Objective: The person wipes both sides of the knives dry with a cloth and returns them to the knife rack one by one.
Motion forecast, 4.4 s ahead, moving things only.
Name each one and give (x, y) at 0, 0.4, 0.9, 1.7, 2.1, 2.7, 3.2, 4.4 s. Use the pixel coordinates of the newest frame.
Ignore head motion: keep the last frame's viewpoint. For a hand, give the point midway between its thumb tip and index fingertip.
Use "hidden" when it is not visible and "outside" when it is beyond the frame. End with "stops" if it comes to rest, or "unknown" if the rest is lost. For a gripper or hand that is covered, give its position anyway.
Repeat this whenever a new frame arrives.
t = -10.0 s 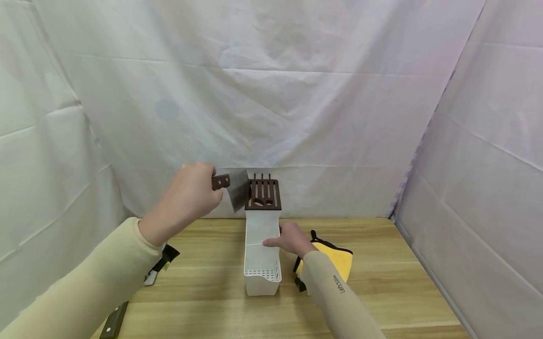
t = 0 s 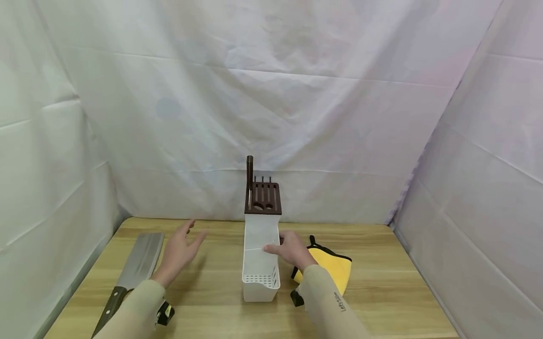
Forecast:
cleaver with olive-brown riveted handle: (134, 273) (134, 273) (134, 273) (134, 273) (137, 272) (137, 272) (138, 272) (148, 269)
yellow cloth with black trim: (327, 266) (327, 266) (327, 266) (327, 266) (321, 269) (321, 266) (322, 264) (319, 257)
left hand: (197, 226) (182, 240) (164, 253) (130, 275) (123, 285) (116, 297) (113, 303) (131, 300)
right hand: (266, 247) (266, 248) (269, 244) (307, 262) (313, 276) (318, 280) (320, 279) (323, 265)

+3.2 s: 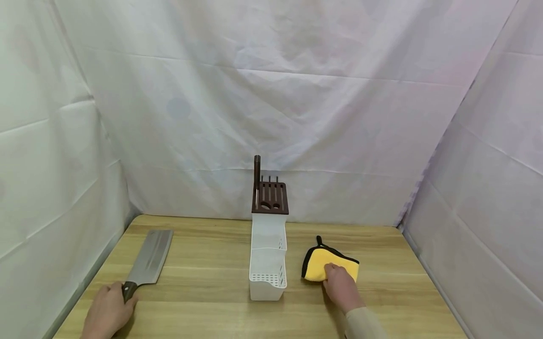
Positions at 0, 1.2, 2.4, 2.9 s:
cleaver with olive-brown riveted handle: (148, 267) (157, 265) (201, 240) (226, 236)
yellow cloth with black trim: (328, 265) (326, 258) (307, 248) (305, 239)
left hand: (124, 298) (141, 295) (187, 265) (212, 262)
right hand: (327, 280) (329, 266) (313, 250) (312, 240)

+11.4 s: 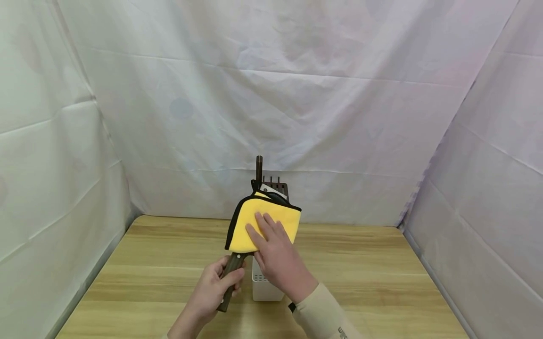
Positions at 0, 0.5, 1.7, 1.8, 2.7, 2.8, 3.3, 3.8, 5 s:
cleaver with olive-brown riveted handle: (238, 258) (242, 253) (244, 252) (244, 251) (241, 259) (240, 261) (239, 266) (244, 260) (252, 249)
yellow cloth with black trim: (262, 222) (262, 219) (260, 217) (261, 216) (260, 223) (258, 225) (256, 226) (264, 220) (276, 217)
left hand: (245, 271) (242, 264) (242, 268) (242, 268) (246, 267) (246, 264) (249, 272) (251, 262) (249, 267)
right hand: (251, 239) (251, 233) (248, 231) (250, 230) (250, 238) (245, 240) (244, 239) (250, 233) (262, 227)

